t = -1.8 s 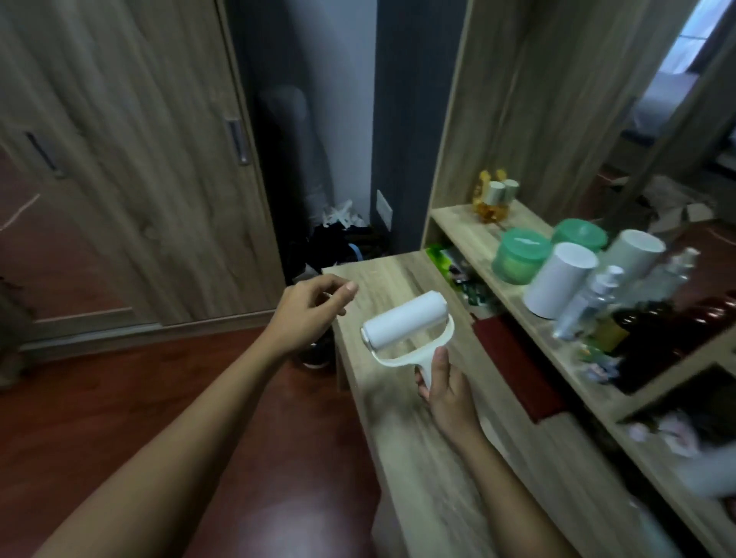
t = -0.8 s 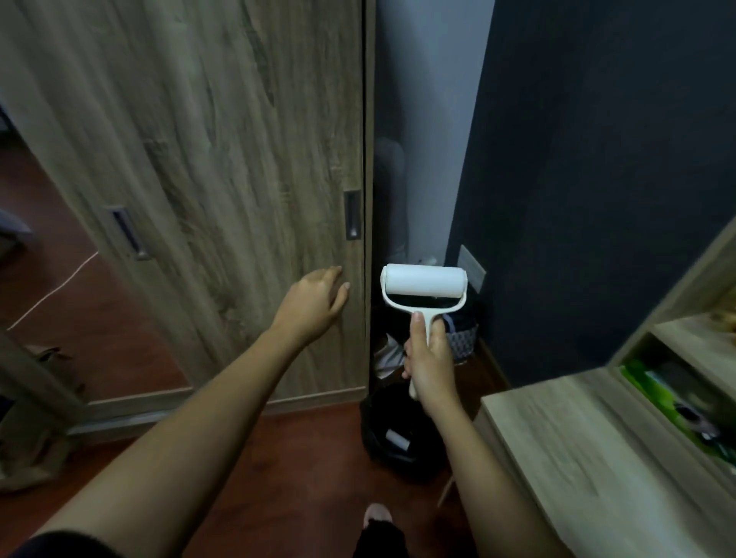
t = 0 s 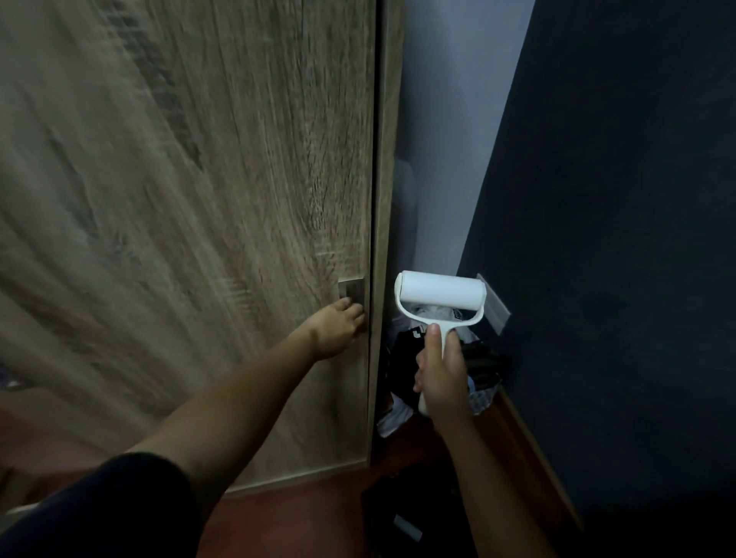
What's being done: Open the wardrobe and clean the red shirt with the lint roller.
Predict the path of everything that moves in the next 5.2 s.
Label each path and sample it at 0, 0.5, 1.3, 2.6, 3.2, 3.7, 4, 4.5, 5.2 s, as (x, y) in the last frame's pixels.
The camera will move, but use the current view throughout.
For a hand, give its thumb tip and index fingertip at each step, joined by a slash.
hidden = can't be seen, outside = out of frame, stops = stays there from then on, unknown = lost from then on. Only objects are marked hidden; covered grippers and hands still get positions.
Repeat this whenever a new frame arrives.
white lint roller: (440, 303) (391, 294) (152, 322) (65, 265) (103, 188) (41, 207) (71, 280) (64, 297) (78, 348)
wooden sliding wardrobe door: (219, 219) (143, 231) outside outside stops
red polo shirt with white trim: hidden hidden (112, 185) (112, 185) (57, 194) outside outside outside outside
left hand: (351, 333)/(352, 320) (293, 346)/(285, 344) (61, 378)/(49, 384) outside outside outside outside outside outside
right hand: (430, 325)/(420, 339) (378, 316)/(372, 319) (139, 350)/(142, 354) (67, 293)/(55, 307) (98, 221)/(103, 229) (59, 240)/(53, 251) (90, 290)/(92, 287) (68, 298)/(94, 312) (100, 320)/(95, 314)

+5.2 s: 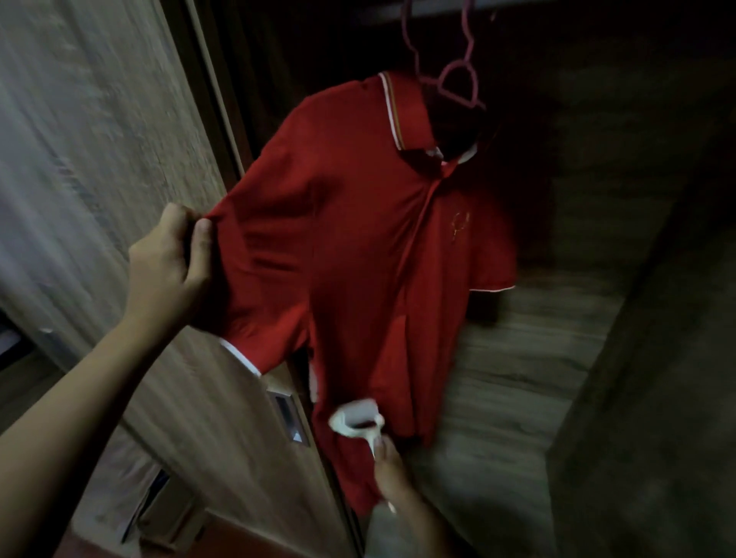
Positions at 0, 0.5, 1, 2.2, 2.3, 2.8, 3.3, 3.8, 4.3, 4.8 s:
white lint roller: (359, 421) (414, 288) (445, 246) (386, 386) (398, 304) (359, 405) (373, 262) (406, 292) (369, 316) (351, 386)
red polo shirt with white trim: (368, 259) (370, 253) (368, 254) (364, 250) (366, 250) (365, 256) (359, 235) (364, 252) (364, 252) (364, 259)
right hand: (382, 399)/(376, 388) (426, 312)/(420, 315) (455, 273)/(446, 273) (436, 353)/(414, 370) (412, 312)/(399, 321) (382, 402)/(376, 406) (395, 297)/(388, 300) (417, 314)/(410, 318) (377, 338)/(367, 350) (362, 395)/(352, 412)

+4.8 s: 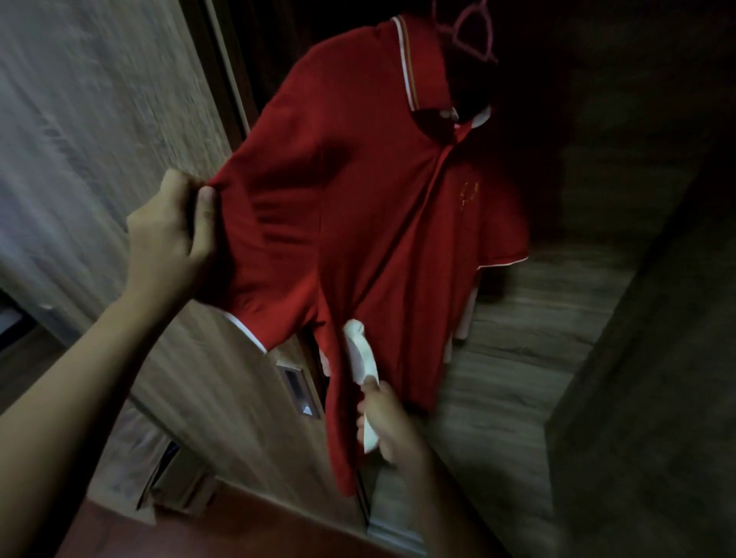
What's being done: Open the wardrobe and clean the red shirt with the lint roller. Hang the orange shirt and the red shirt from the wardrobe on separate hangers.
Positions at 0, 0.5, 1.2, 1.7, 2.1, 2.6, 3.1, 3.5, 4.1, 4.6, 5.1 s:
white lint roller: (361, 357) (382, 371) (553, 375) outside hidden hidden hidden hidden hidden hidden hidden
red polo shirt with white trim: (377, 224) (376, 229) (489, 177) stops
left hand: (207, 186)/(211, 200) (211, 196)/(208, 213) (455, 359)/(432, 344) outside unknown
right hand: (372, 365)/(362, 382) (392, 388)/(383, 400) (572, 420)/(587, 412) outside unknown

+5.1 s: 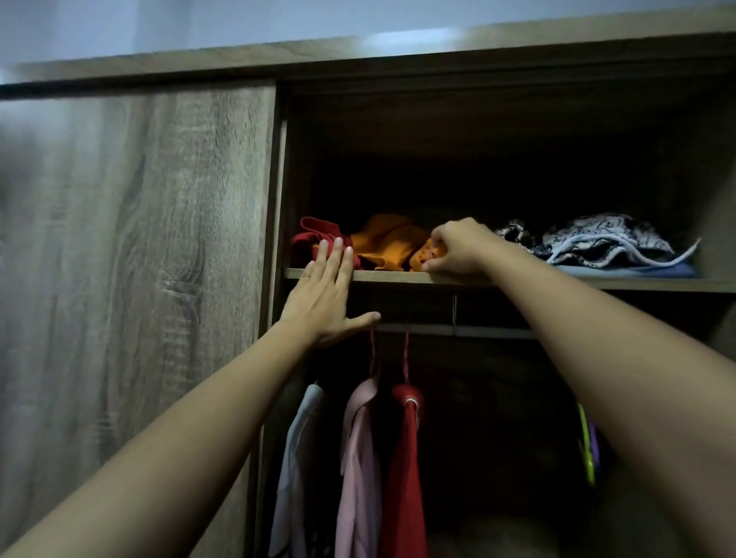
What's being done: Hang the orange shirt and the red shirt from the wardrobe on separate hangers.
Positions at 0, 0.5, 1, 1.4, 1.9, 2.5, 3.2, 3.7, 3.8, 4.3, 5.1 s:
orange T-shirt: (397, 245) (487, 240) (668, 259) (656, 414) (721, 502) outside outside outside outside outside outside
left hand: (379, 312)/(345, 244) (446, 267)/(393, 181) (645, 221)/(618, 195) (662, 306)/(642, 266) (592, 415)/(605, 373) outside/(646, 396) (596, 380)/(542, 365) (606, 469)/(591, 460) (594, 480)/(578, 470) (606, 467)/(575, 477) (591, 394)/(579, 407)
right hand: (421, 265)/(429, 250) (513, 183)/(525, 163) outside outside (725, 285)/(705, 303) (640, 314)/(651, 318) (656, 514)/(639, 464) (709, 442)/(715, 446) (715, 456)/(727, 465) (719, 473)/(708, 457) (703, 436)/(637, 424)

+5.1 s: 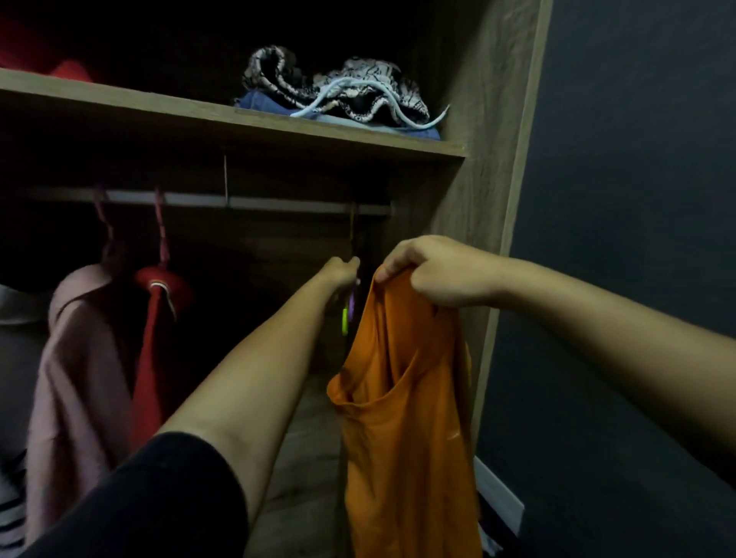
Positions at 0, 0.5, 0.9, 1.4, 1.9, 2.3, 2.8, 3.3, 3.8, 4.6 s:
orange T-shirt: (408, 420) (378, 409) (343, 490) (306, 493) outside (355, 533) outside outside outside (231, 546)
lime green hanger: (347, 297) (330, 268) (249, 312) (48, 458) (190, 411) (205, 386) (360, 342) (310, 371) (239, 379) (249, 349)
left hand: (357, 259)/(349, 274) (335, 241)/(331, 248) (230, 338)/(232, 309) outside (84, 454)/(108, 411) (295, 557)/(273, 511) (165, 516)/(176, 498) (190, 429)/(184, 391) (78, 423)/(82, 342) (210, 378)/(189, 368)
right hand: (410, 276)/(368, 274) (403, 275)/(357, 260) (364, 357)/(324, 341) (342, 343)/(311, 319) (233, 362)/(243, 329) (245, 334)/(267, 318) (413, 317)/(393, 303) (362, 343)/(355, 328) (364, 384)/(364, 393) (238, 312)/(236, 320)

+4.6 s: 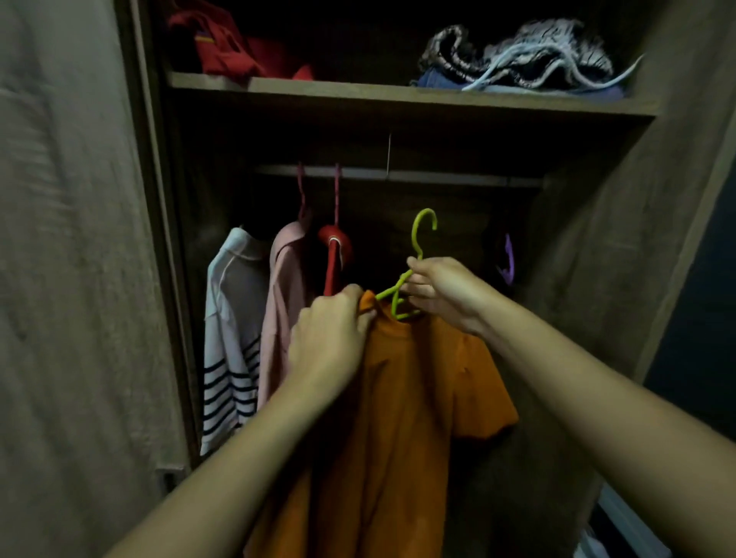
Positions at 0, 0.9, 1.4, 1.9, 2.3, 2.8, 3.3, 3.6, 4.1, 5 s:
orange T-shirt: (391, 431) (407, 345) (395, 292) (395, 292) (395, 292) (395, 292) (395, 292) (395, 292) hidden hidden
lime green hanger: (408, 293) (408, 202) hidden hidden hidden (388, 147) hidden hidden hidden hidden
red polo shirt with yellow trim: (230, 52) (230, 52) (230, 52) (221, 50) (249, 47) outside (549, 315) (613, 319) (573, 390) (454, 410)
left hand: (383, 308)/(367, 299) (332, 264)/(336, 225) (318, 169)/(303, 131) (240, 141)/(196, 62) (243, 101)/(180, 15) outside (560, 51)/outside (555, 115)/(580, 103) (621, 194)/(577, 137) (452, 158)/(439, 172)
right hand: (403, 262)/(402, 268) (392, 201)/(389, 205) (376, 158)/(384, 161) (204, 2)/(233, 5) (262, 62)/(262, 63) outside (611, 54)/(627, 25) (671, 55)/(598, 61) (634, 189)/(608, 95) (558, 391)/(554, 380)

